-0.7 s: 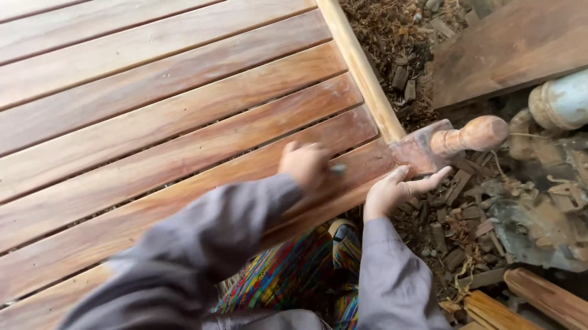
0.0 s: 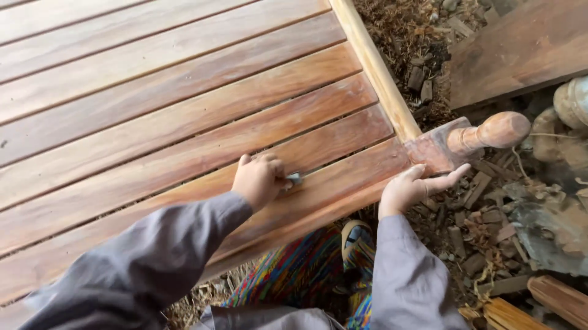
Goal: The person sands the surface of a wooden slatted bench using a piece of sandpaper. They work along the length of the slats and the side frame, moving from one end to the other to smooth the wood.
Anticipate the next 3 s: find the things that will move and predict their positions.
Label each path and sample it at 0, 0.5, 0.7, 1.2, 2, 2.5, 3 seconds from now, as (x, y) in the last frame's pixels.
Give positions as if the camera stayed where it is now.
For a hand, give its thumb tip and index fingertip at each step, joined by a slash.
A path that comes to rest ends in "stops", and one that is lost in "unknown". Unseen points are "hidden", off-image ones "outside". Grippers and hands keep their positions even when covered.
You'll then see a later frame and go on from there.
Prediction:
small folded gray-blue sandpaper: (293, 179) (336, 174) (374, 145) (378, 144) (356, 127) (260, 173) hidden
left hand: (287, 185)/(280, 179) (329, 178)/(323, 176) (369, 150)/(364, 142) (373, 152)/(370, 139) (349, 124)/(348, 121) (258, 174)/(249, 170) (332, 153)/(338, 142)

